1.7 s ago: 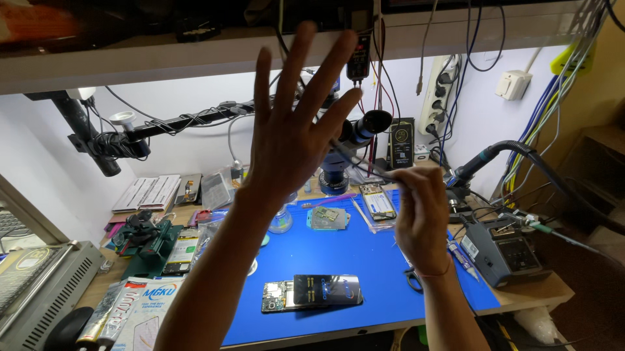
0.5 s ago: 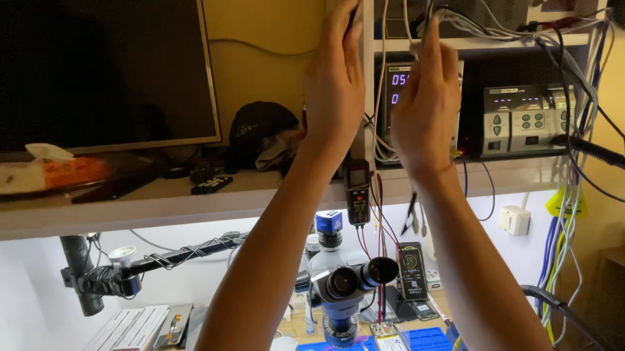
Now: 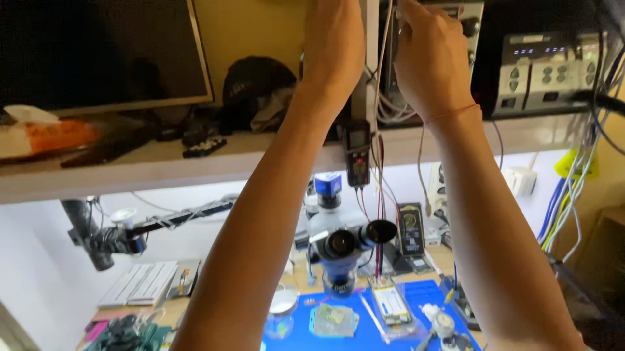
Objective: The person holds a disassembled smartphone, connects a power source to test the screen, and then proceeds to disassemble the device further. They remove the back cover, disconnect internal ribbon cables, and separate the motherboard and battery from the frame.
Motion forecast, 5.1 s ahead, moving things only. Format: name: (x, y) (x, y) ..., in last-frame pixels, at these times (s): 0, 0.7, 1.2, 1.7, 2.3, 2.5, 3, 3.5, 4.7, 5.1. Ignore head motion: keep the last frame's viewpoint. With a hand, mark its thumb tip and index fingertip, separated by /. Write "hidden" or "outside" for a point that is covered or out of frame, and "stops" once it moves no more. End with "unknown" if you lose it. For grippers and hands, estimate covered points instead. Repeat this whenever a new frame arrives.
black phone mid-frame: hidden hidden outside outside outside outside outside outside outside (308, 348)
left hand: (335, 20)/(356, 2) outside outside outside outside outside outside outside outside outside
right hand: (417, 35)/(413, 42) outside outside outside outside/(299, 341) outside outside outside (326, 336)/(324, 338) (336, 332)/(335, 334)

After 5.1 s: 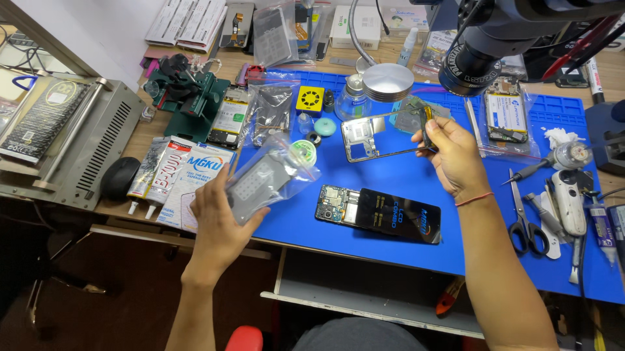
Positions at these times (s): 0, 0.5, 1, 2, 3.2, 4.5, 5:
clear zip bag with grey phone back cover: (268, 178) (249, 176) (245, 188) stops
black phone mid-frame: (389, 136) (406, 149) (404, 167) (347, 164) (392, 198) (387, 198) (384, 194)
black LCD screen with blue lettering: (398, 215) (398, 215) (398, 215) (385, 210) (421, 204) stops
opened phone body with exposed motherboard: (353, 208) (353, 208) (353, 208) (354, 205) (381, 206) stops
left hand: (271, 217)/(228, 171) (265, 203)/(219, 181) (373, 206)/(346, 150) (329, 198)/(310, 144) (370, 223)/(360, 201) (371, 223)/(360, 202) (372, 221)/(357, 174)
right hand: (430, 127)/(426, 128) (448, 147)/(445, 144) (447, 169)/(443, 165) (380, 237)/(382, 184) (382, 233)/(377, 213) (390, 228)/(384, 204) (391, 224)/(383, 206)

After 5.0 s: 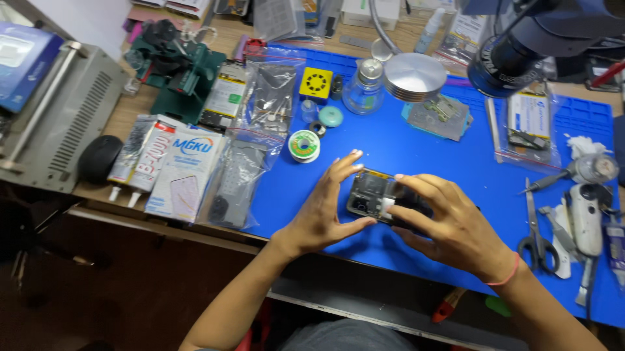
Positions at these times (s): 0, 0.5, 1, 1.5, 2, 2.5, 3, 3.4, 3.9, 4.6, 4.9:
black phone mid-frame: (393, 200) (404, 188) (398, 188) (395, 193) (392, 198) (388, 200) (386, 200) (386, 200) (388, 203) (398, 199) (403, 211)
left hand: (377, 227)/(365, 175) (376, 201)/(387, 181) (375, 204)/(388, 196) (374, 210)/(380, 206) (352, 214)/(350, 184) (364, 225)/(358, 210) (362, 222)/(360, 209) (363, 221)/(360, 209) (371, 230)/(368, 184) (378, 234)/(361, 197) (381, 238)/(362, 210)
right hand: (396, 232)/(390, 213) (403, 226)/(405, 196) (397, 224)/(397, 195) (395, 230)/(390, 204) (392, 226)/(382, 209) (390, 228)/(376, 213) (391, 229)/(378, 212) (389, 230)/(373, 216) (392, 239)/(389, 204) (471, 202)/(466, 195) (403, 227)/(399, 223)

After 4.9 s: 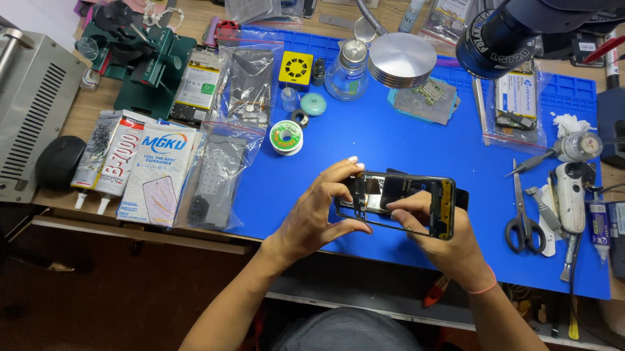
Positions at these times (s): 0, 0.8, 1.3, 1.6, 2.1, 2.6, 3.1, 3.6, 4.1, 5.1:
black phone mid-frame: (395, 203) (408, 209) (402, 204) (389, 194) (383, 191) (379, 189) (384, 190) (386, 193) (388, 193) (446, 153)
left hand: (374, 232)/(353, 204) (379, 237)/(362, 210) (374, 231)/(357, 204) (368, 226)/(356, 196) (368, 226)/(359, 188) (365, 218)/(363, 184) (367, 217)/(362, 191) (367, 216)/(361, 205) (364, 215)/(360, 201) (394, 225)/(412, 171)
right hand: (395, 218)/(392, 215) (376, 227)/(378, 229) (389, 209)/(387, 216) (464, 174)/(463, 169) (378, 219)/(369, 209) (375, 217)/(367, 202) (389, 217)/(380, 194) (386, 217)/(379, 193) (397, 220)/(395, 179) (450, 192)/(470, 143)

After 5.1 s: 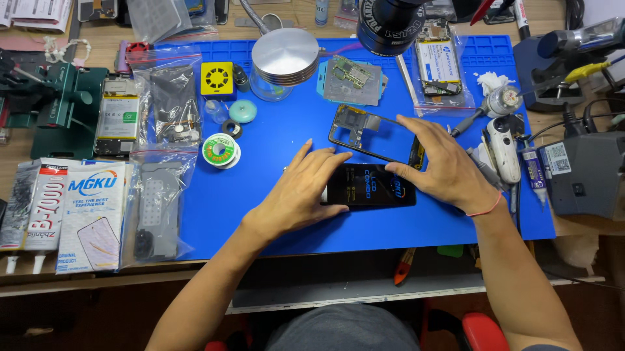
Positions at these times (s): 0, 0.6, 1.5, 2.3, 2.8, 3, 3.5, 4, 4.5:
black phone mid-frame: (377, 137) (379, 141) (326, 190) (326, 184) (326, 187) (327, 187) (326, 186) (324, 186) (321, 185)
left hand: (346, 216)/(350, 160) (349, 218)/(342, 172) (305, 223)/(296, 205) (309, 216)/(300, 180) (309, 212)/(309, 202) (311, 211)/(310, 199) (313, 214)/(304, 196) (291, 207)/(297, 193) (293, 227)/(318, 209)
right hand: (389, 172)/(397, 122) (389, 174)/(397, 125) (347, 214)/(340, 169) stops

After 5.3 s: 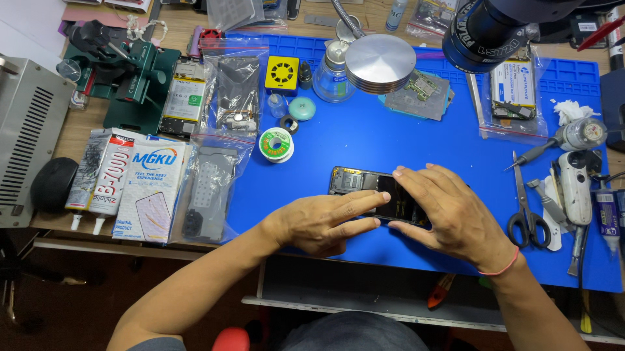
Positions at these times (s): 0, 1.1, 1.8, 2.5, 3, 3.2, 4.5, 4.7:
black phone mid-frame: (381, 195) (411, 150) (401, 142) stops
black LCD screen with blue lettering: (415, 200) (415, 200) (415, 200) (422, 199) (446, 196) (446, 197) (447, 205) (447, 206)
opened phone body with exposed motherboard: (370, 196) (370, 196) (371, 197) (373, 198) (387, 202) (386, 201) stops
left hand: (350, 238)/(383, 228) (325, 186)/(336, 178) (341, 212)/(354, 198) (356, 191)/(362, 182) (379, 202)/(377, 200) (383, 195)/(381, 186) (387, 199)/(388, 182) (383, 198)/(387, 181)
right hand: (393, 225)/(394, 178) (424, 187)/(439, 137) (416, 178)/(422, 128) (418, 235)/(417, 176) (442, 226)/(443, 166) (440, 228)/(441, 167) (391, 196)/(392, 194) (392, 196)/(391, 192)

